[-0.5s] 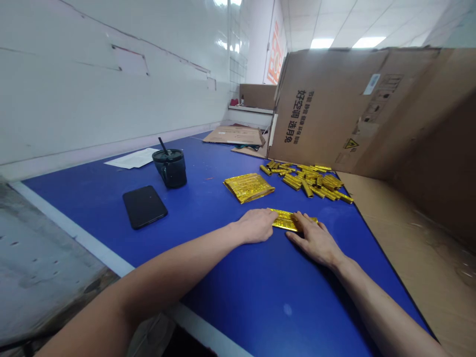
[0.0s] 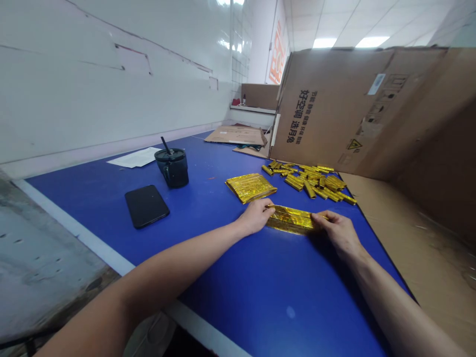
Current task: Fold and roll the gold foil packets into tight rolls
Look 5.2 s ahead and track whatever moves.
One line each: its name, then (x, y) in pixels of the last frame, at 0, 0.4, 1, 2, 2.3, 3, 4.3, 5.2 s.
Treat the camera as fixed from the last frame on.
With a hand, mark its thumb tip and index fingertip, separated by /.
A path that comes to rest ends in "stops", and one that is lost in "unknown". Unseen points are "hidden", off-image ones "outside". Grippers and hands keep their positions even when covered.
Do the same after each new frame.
gold foil sheet: (291, 220) (292, 228) (294, 232) (292, 228) (291, 229) (294, 231) (292, 226) (291, 225)
left hand: (273, 210)/(274, 213) (272, 214)/(275, 207) (299, 264)/(301, 231) (310, 273)/(304, 223) (293, 245)/(285, 217) (285, 239)/(281, 214) unknown
right hand: (311, 214)/(310, 221) (309, 220)/(309, 225) (281, 232)/(283, 214) (290, 236)/(294, 218) (289, 235)/(295, 217) (272, 243)/(275, 218) (300, 225)/(312, 213) (295, 233)/(299, 218)

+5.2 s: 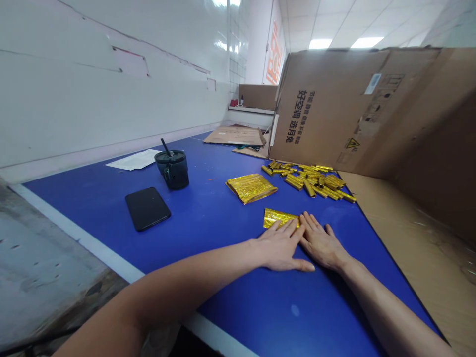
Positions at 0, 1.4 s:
left hand: (317, 269)/(306, 225) (304, 246)/(293, 214)

